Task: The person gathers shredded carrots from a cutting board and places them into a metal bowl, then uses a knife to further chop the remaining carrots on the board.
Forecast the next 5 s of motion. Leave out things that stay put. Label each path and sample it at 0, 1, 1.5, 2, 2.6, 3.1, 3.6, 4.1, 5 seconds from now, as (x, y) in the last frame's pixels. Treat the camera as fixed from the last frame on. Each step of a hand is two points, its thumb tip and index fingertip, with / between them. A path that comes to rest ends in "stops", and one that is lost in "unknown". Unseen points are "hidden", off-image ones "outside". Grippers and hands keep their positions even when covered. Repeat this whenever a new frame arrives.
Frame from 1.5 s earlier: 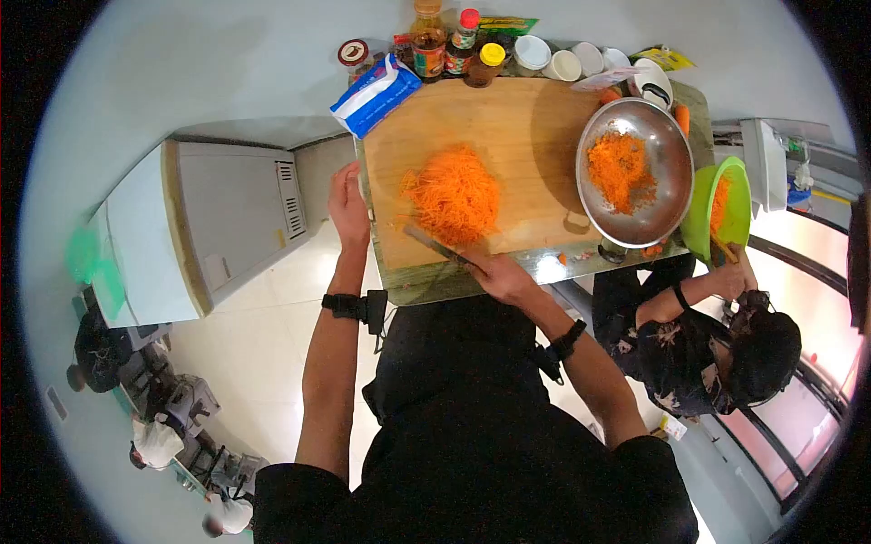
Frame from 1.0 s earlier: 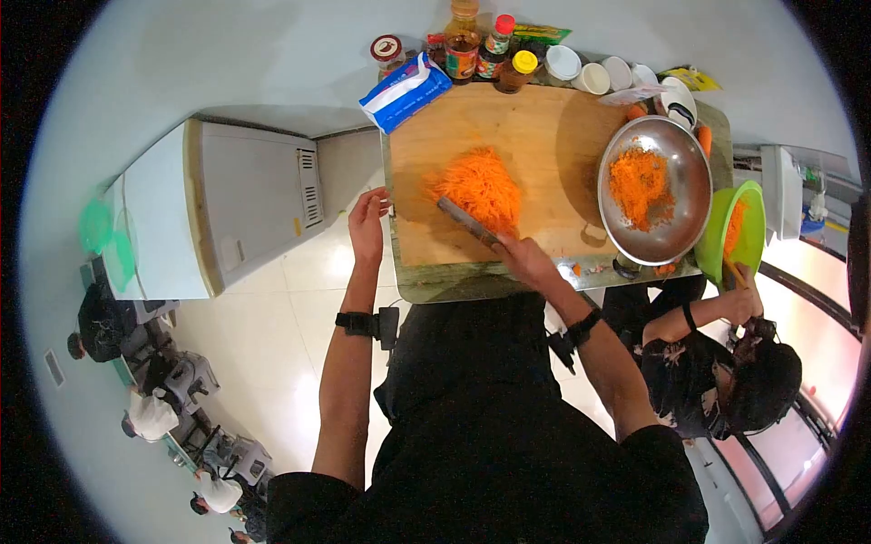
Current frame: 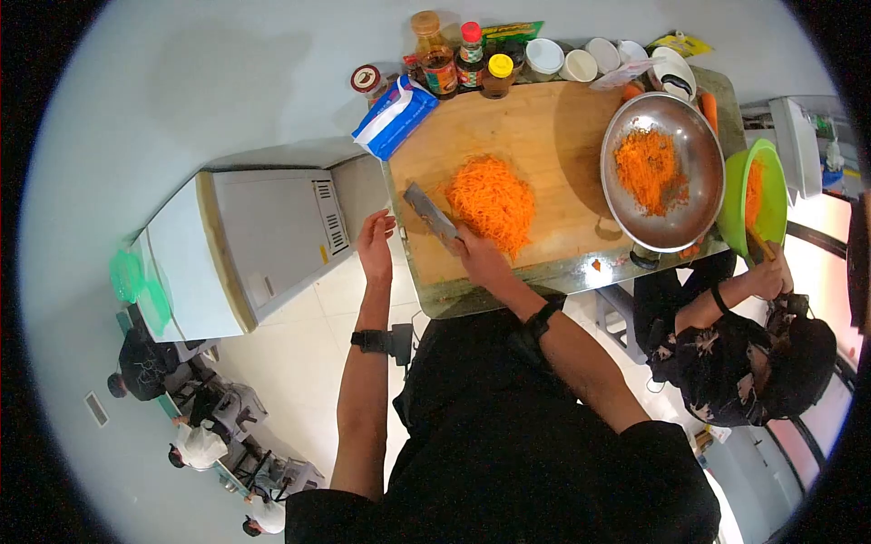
cleaver with a dark red handle: (431, 215) (509, 199) (513, 197) (491, 193) (517, 206) (515, 190) (508, 190) (514, 186) (510, 196)
left hand: (381, 217)/(387, 211) (472, 203)/(460, 179) (471, 206)/(455, 189) (472, 217)/(453, 191) (476, 222)/(456, 194) (477, 222)/(456, 191) (481, 220)/(454, 192) (476, 221)/(454, 189) (473, 223)/(452, 191)
right hand: (455, 243)/(458, 233) (524, 244)/(528, 223) (530, 234)/(534, 228) (505, 230)/(513, 220) (533, 240)/(537, 231) (532, 225)/(536, 218) (526, 226)/(530, 208) (527, 221)/(528, 208) (496, 235)/(498, 229)

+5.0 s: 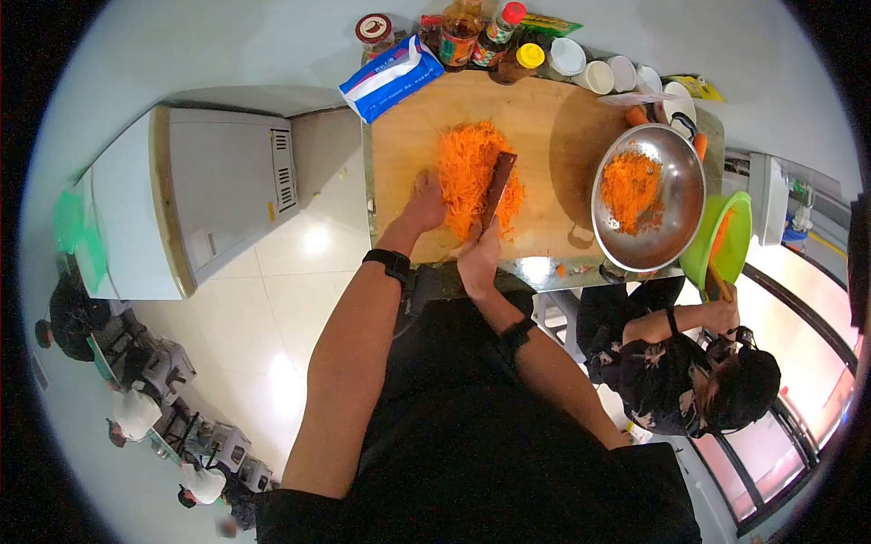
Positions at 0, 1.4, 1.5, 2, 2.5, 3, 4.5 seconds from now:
cleaver with a dark red handle: (497, 188) (442, 233) (423, 241) (463, 202) (502, 223) (524, 190) (527, 175)
left hand: (447, 207)/(431, 169) (382, 179)/(389, 174) (370, 175)/(377, 171) (368, 194)/(377, 189) (460, 141)/(469, 121) (458, 174)/(447, 147) (357, 259)/(358, 250)
right hand: (475, 226)/(477, 219) (472, 258)/(467, 245) (455, 265)/(455, 254) (485, 241)/(481, 223) (524, 266)/(526, 251) (512, 233)/(523, 214) (559, 253)/(569, 243)

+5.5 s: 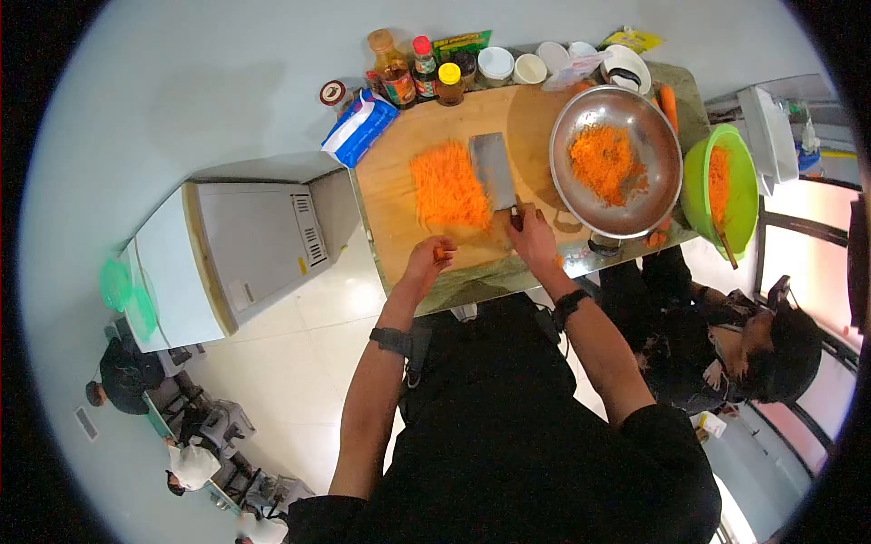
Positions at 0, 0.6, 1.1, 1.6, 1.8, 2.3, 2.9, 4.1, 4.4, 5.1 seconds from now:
cleaver with a dark red handle: (494, 175) (516, 186) (516, 191) (515, 185) (513, 186) (513, 191) stops
small carrot chunk: (440, 253) (472, 213) (501, 193) hidden hidden hidden hidden hidden hidden hidden
left hand: (439, 241)/(449, 240) (473, 219)/(477, 200) (500, 195)/(499, 183) (495, 194)/(497, 184) (499, 208)/(504, 198) (501, 204)/(506, 194) (499, 209)/(504, 203) stops
right hand: (514, 220)/(527, 213) (535, 229)/(543, 217) (533, 223)/(532, 208) (526, 228)/(530, 211) (522, 222)/(528, 212) (531, 231)/(534, 220) (523, 240)/(527, 213) (523, 223)/(526, 207) stops

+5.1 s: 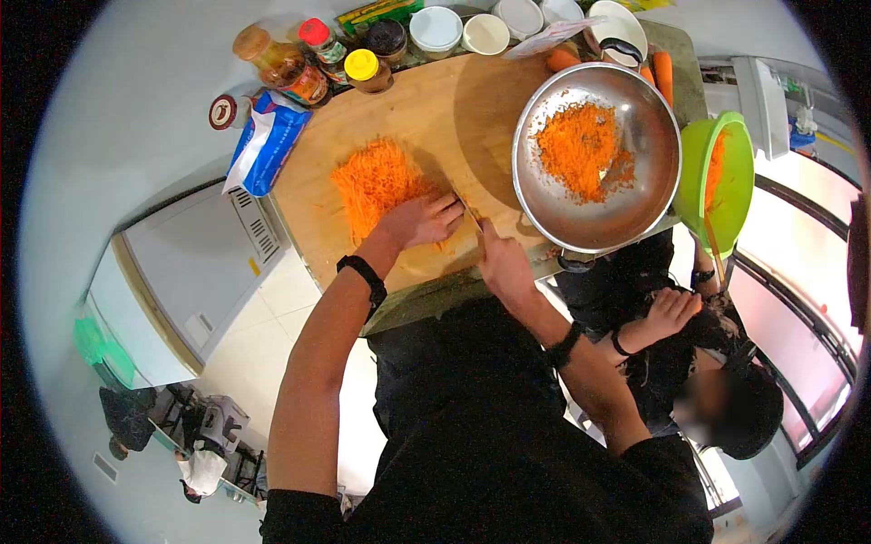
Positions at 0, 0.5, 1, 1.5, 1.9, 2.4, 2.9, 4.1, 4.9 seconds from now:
cleaver with a dark red handle: (464, 203) (458, 191) (473, 186) (492, 186) (502, 194) (472, 193) (469, 202) (471, 204) (464, 199)
left hand: (442, 225)/(451, 216) (444, 227)/(452, 217) (441, 228)/(449, 215) (451, 205)/(455, 191) (481, 211)/(484, 200) (463, 222)/(466, 210) (453, 218)/(459, 209) (455, 219)/(455, 211) (451, 228)/(457, 211)
right hand: (481, 242)/(488, 224) (473, 222)/(477, 206) (488, 236)/(493, 222) (497, 229)/(495, 216) (506, 237)/(507, 227) (486, 248)/(491, 221) stops

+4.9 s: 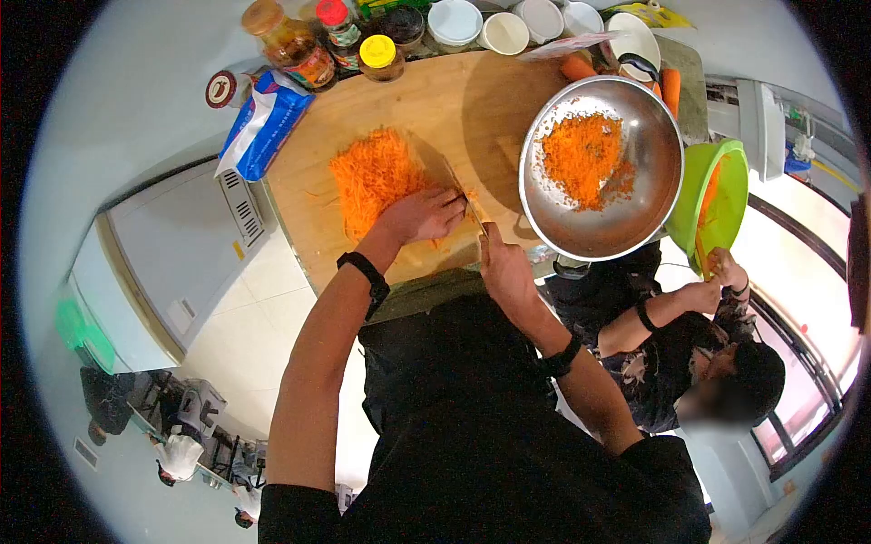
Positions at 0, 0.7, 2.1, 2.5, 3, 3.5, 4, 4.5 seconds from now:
cleaver with a dark red handle: (465, 199) (470, 181) (463, 195) (491, 182) (473, 182) (452, 176) (449, 182) (445, 179)
left hand: (449, 226)/(455, 209) (451, 217)/(460, 204) (394, 221)/(396, 213) (335, 219)/(330, 215) (327, 241)/(286, 242) (337, 234)/(285, 243) stops
right hand: (485, 243)/(488, 229) (487, 232)/(493, 215) (470, 227)/(477, 216) (496, 228)/(501, 217) (479, 230)/(483, 221) (461, 220)/(467, 212) (455, 227)/(466, 225) (447, 223)/(454, 216)

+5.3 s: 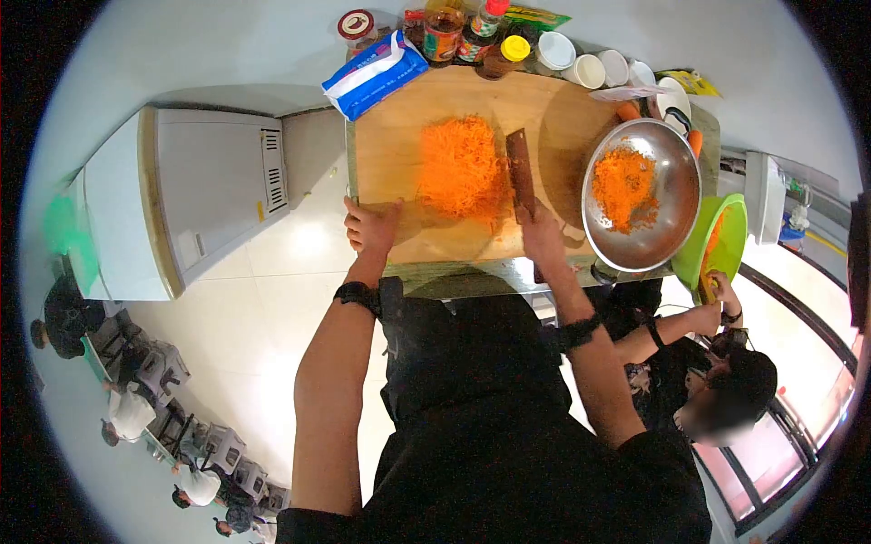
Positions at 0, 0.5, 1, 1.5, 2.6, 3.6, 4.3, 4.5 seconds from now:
cleaver with a dark red handle: (520, 171) (524, 169) (518, 158) (527, 159) (511, 165) (496, 163) (495, 157) (495, 153)
right hand: (520, 206)/(524, 206) (527, 207)/(530, 209) (516, 193)/(520, 198) (528, 189)/(534, 194) (523, 206)/(530, 200) (515, 203)/(522, 189) (501, 196)/(509, 201) (507, 202)/(514, 192)

